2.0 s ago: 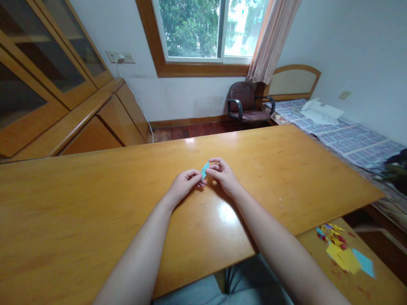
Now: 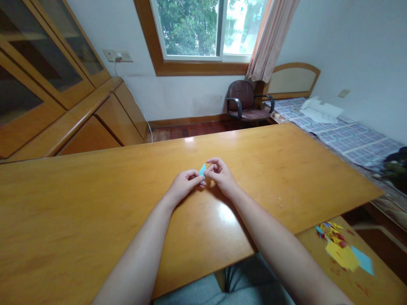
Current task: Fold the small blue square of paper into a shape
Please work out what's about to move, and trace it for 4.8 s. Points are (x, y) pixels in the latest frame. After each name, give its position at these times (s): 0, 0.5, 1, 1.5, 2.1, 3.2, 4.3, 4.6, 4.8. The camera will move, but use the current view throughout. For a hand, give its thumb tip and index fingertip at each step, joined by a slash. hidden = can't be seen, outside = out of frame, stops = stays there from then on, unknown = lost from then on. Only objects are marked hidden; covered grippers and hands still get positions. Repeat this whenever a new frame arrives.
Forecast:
left hand: (206, 178)/(202, 182) (206, 178)/(201, 182) (205, 177)/(201, 181) (205, 177)/(202, 181) (205, 176)/(202, 181) (194, 168)/(194, 171) (199, 172)/(198, 174) stops
right hand: (205, 172)/(208, 164) (206, 171)/(209, 162) (205, 171)/(208, 161) (206, 170)/(212, 158) (208, 168)/(214, 157) (204, 171)/(202, 166) (202, 172)/(201, 170) stops

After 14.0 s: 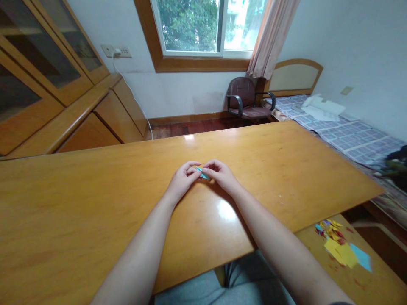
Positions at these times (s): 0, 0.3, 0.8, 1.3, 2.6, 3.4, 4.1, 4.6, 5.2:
left hand: (202, 173)/(201, 166) (202, 173)/(200, 166) (201, 172)/(199, 164) (201, 170)/(199, 165) (200, 168)/(197, 168) (201, 168)/(200, 171) (202, 173)/(200, 175) stops

